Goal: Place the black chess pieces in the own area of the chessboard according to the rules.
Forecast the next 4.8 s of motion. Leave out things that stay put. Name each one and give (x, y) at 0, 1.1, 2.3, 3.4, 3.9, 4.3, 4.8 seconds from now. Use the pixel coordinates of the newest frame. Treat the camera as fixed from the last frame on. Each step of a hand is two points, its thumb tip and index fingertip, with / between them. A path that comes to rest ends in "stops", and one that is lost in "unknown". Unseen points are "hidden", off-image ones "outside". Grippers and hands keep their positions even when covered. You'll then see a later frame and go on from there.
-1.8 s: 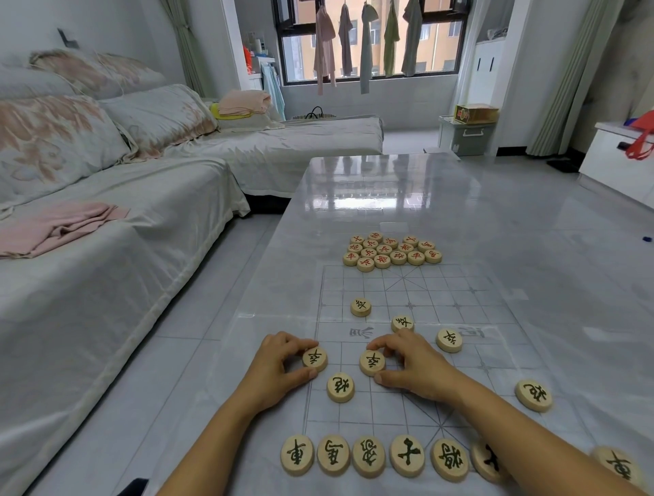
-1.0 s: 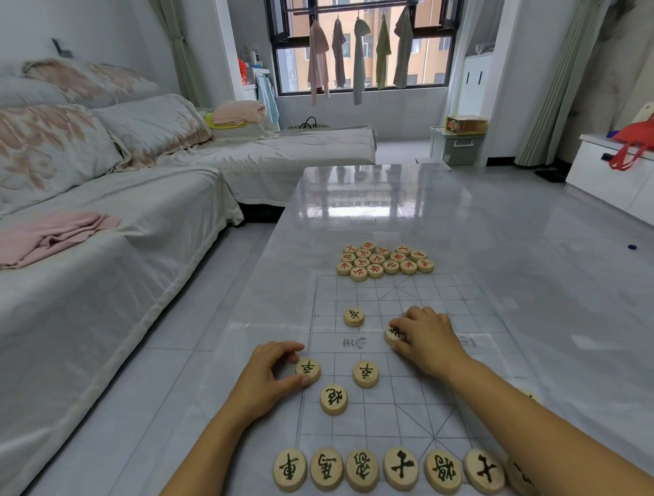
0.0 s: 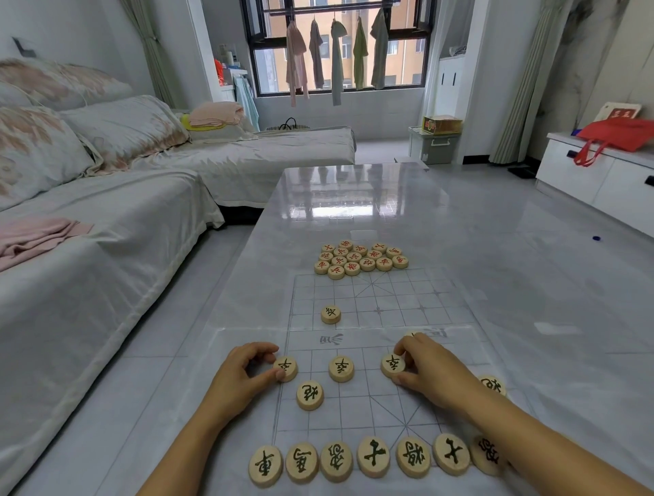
black soldier chess piece: (330, 314) (330, 314) (444, 360) stops
left hand: (282, 371)/(280, 349) (285, 331)/(283, 322) (444, 368)/(441, 340) (453, 369)/(442, 342) (363, 320)/(357, 298) (295, 363)/(293, 336) (287, 382)/(288, 348)
right hand: (387, 368)/(390, 348) (499, 359)/(491, 337) (507, 365)/(492, 340) (506, 368)/(496, 343) (507, 373)/(496, 340) (508, 377)/(496, 343) (508, 381)/(496, 346)

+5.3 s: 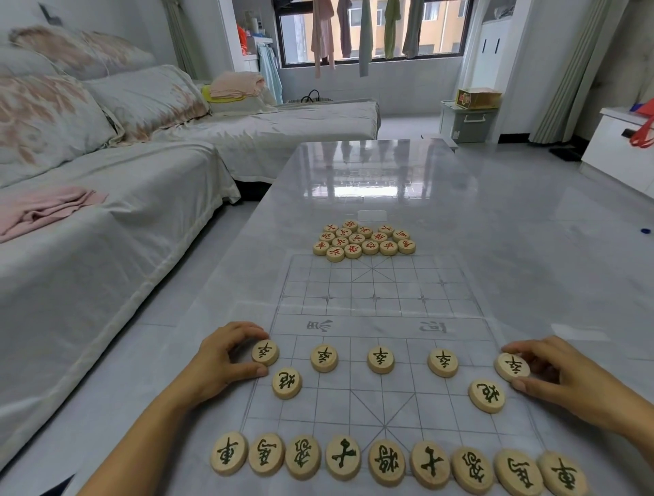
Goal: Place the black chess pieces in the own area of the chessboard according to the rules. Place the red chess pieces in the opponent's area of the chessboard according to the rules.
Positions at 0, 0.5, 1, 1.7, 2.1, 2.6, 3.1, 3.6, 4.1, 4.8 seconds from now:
red general chess piece: hidden hidden (350, 224) (350, 224) (350, 224) (350, 224) (350, 224) (350, 224) (350, 224) (390, 280)
red advisor chess piece: hidden hidden (330, 227) (330, 227) (330, 227) (330, 227) (330, 227) (330, 230) (330, 269) (330, 269)
red elephant chess piece: (353, 251) (353, 251) (353, 251) (353, 251) (353, 251) (347, 294) (331, 285) (316, 310) stops
red horse chess piece: hidden hidden hidden (403, 241) (399, 250) (394, 262) (397, 285) (399, 308) stops
red horse chess piece: hidden hidden hidden (376, 233) (374, 248) (371, 269) (363, 284) (354, 299) stops
red chariot chess piece: (388, 248) (388, 248) (388, 248) (388, 248) (387, 250) (386, 288) (382, 302) (379, 316) stops
red cannon chess piece: (370, 248) (370, 248) (370, 248) (370, 248) (370, 246) (367, 285) (349, 296) (348, 319) stops
red cannon chess piece: hidden hidden hidden hidden hidden hidden hidden (319, 255) (313, 269) (310, 260)
red soldier chess piece: (335, 254) (335, 254) (335, 254) (335, 254) (336, 254) (326, 282) (309, 259) (291, 250) stops
red soldier chess piece: hidden hidden hidden hidden hidden hidden (328, 269) (320, 267) (313, 290) (313, 290)
left hand: (266, 369)/(269, 335) (267, 362)/(268, 335) (259, 342)/(265, 329) (316, 266)/(317, 247) (346, 263)/(349, 240) (347, 309)/(358, 271) (333, 294)/(339, 255) (316, 259)/(314, 238) (314, 265)/(322, 254) (316, 267)/(322, 257)
right hand: (509, 384)/(499, 353) (511, 389)/(504, 348) (521, 353)/(514, 341) (426, 269)/(422, 253) (376, 255)/(376, 233) (377, 297)/(376, 260) (342, 287)/(343, 263) (330, 231)/(331, 221) (382, 238)/(372, 234) (379, 279)/(384, 267)

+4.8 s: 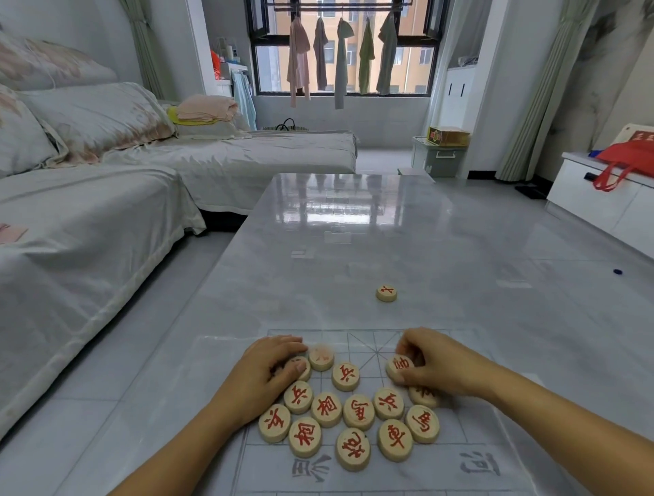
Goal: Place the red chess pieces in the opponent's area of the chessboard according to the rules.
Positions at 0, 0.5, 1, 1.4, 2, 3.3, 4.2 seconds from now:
red general chess piece: (400, 368) (374, 329) stops
red advisor chess piece: (321, 357) (321, 357) (321, 357) (321, 357) (319, 349) (306, 329) (335, 329)
red soldier chess piece: (424, 395) (424, 395) (424, 395) (424, 395) (455, 384) (450, 402) (450, 402)
left hand: (303, 357)/(310, 339) (302, 357)/(306, 337) (303, 356)/(305, 336) (303, 355)/(307, 332) (328, 366)/(329, 338) (305, 335)/(306, 314) (336, 337)/(340, 314)
right hand: (390, 374)/(394, 355) (365, 339)/(374, 314) (370, 337)/(375, 317) (414, 336)/(406, 327) (449, 399)/(430, 373) (438, 340)/(441, 338) (421, 387)/(417, 371)

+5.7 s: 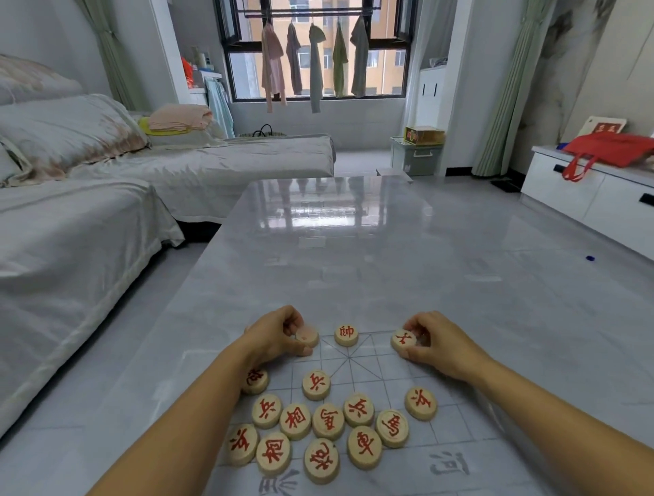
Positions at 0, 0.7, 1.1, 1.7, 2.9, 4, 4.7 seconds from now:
red advisor chess piece: (306, 336) (316, 334) stops
red advisor chess piece: (404, 341) (376, 330) stops
left hand: (312, 353)/(304, 328) (323, 340)/(315, 320) (324, 337)/(319, 321) (323, 340)/(320, 321) (320, 338)/(323, 316) (286, 334)/(282, 319) (233, 375)/(252, 369)
right hand: (396, 348)/(401, 327) (368, 334)/(375, 314) (367, 337)/(372, 317) (367, 338)/(369, 312) (366, 337)/(371, 311) (373, 322)/(375, 309) (392, 326)/(383, 321)

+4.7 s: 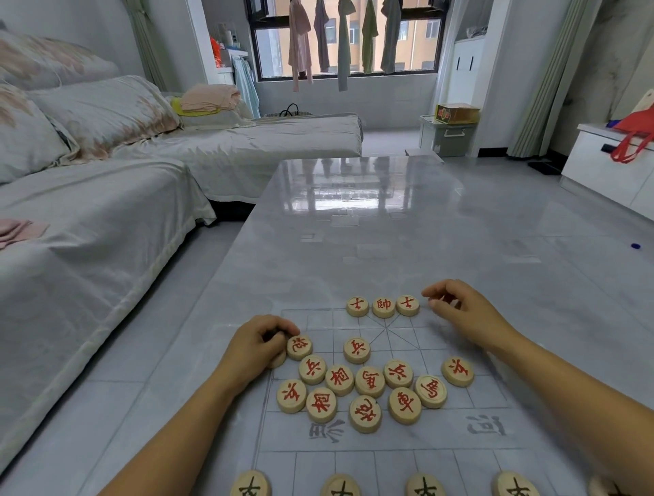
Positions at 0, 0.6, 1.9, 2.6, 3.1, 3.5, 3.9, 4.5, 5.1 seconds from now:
red elephant chess piece: (339, 378) (340, 378) (433, 302) stops
red elephant chess piece: (321, 404) (321, 404) (312, 318) (332, 304) stops
left hand: (280, 338)/(298, 333) (276, 340)/(292, 342) (318, 321)/(318, 296) (333, 309)/(332, 290) (334, 311)/(334, 293) (333, 311)/(334, 292) (333, 310)/(335, 292) (334, 311)/(335, 293) (339, 311)/(334, 293)
right hand: (430, 300)/(421, 295) (332, 382)/(331, 347) (430, 304)/(431, 287) (429, 307)/(432, 289) (429, 308)/(433, 290) stops

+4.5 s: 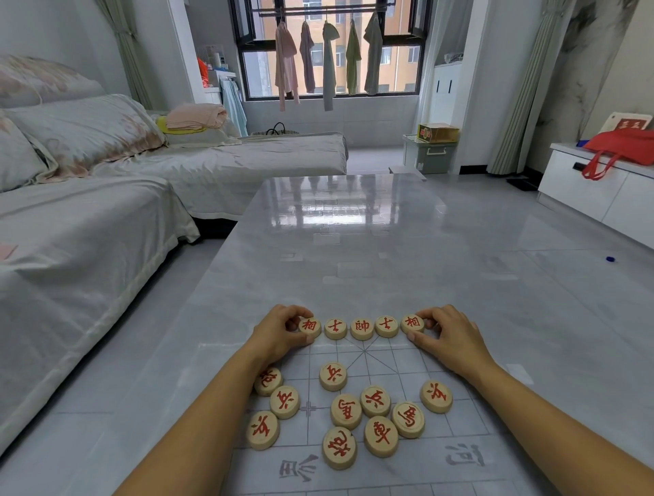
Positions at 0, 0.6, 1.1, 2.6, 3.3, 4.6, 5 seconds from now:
red horse chess piece: (408, 419) (408, 419) (408, 419) (408, 419) (409, 418) (456, 364) (456, 365)
red chariot chess piece: hidden hidden (241, 386) hidden (235, 404) (225, 417) (233, 412)
red cannon chess piece: (269, 380) (269, 380) (269, 380) (275, 393) (272, 408) stops
left hand: (312, 334)/(313, 315) (317, 334)/(312, 315) (306, 333)/(301, 309) (277, 404)/(283, 378) (224, 398)/(242, 389) (220, 398)/(225, 380) (233, 424)/(235, 393)
right hand: (407, 329)/(414, 315) (407, 328)/(414, 314) (406, 326)/(419, 306) (436, 424)/(420, 383) (413, 432)/(400, 395) (447, 378)/(443, 353) (445, 378)/(452, 348)

